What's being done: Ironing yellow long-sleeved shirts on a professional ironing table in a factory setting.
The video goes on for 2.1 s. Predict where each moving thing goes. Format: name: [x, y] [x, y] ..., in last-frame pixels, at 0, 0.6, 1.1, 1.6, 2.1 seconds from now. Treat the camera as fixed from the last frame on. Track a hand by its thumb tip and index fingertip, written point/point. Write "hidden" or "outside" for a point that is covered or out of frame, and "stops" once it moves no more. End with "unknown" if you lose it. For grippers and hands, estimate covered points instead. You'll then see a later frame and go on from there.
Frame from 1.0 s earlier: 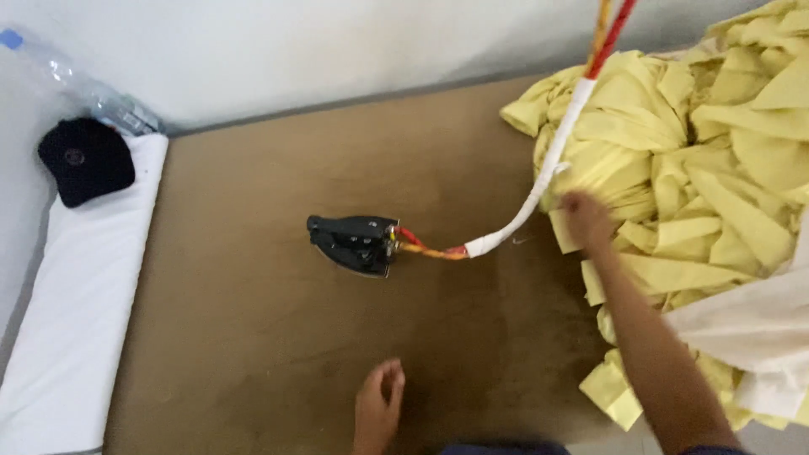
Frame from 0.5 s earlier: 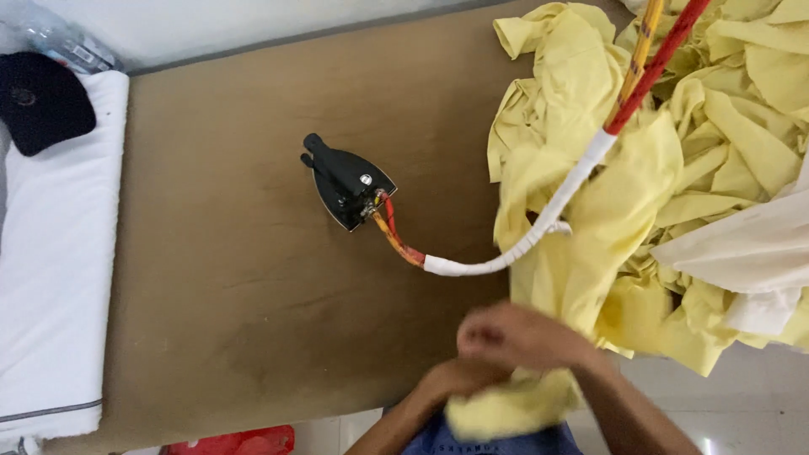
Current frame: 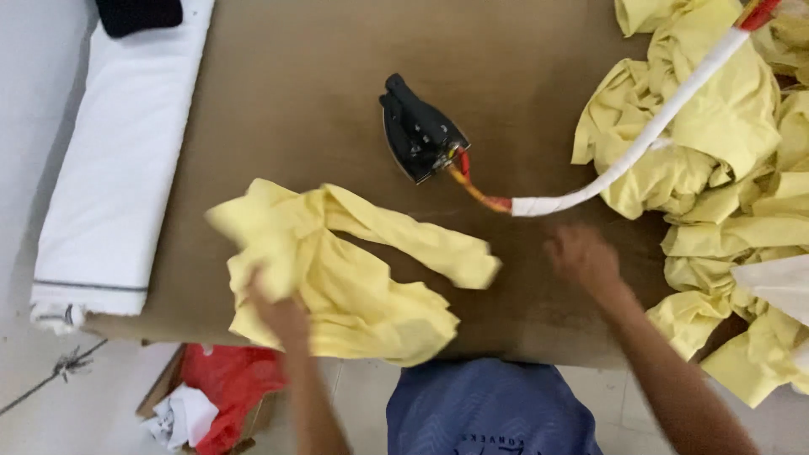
yellow long-sleeved shirt: [341, 278] [364, 280] [367, 288] [367, 292] [376, 297]
left hand: [309, 285]/[307, 280] [406, 287]/[387, 271] [351, 308]/[353, 288] [340, 290]/[368, 270] [361, 314]/[370, 304]
right hand: [553, 249]/[556, 243] [498, 261]/[508, 247] [455, 298]/[454, 294] [462, 283]/[432, 282] [452, 300]/[437, 292]

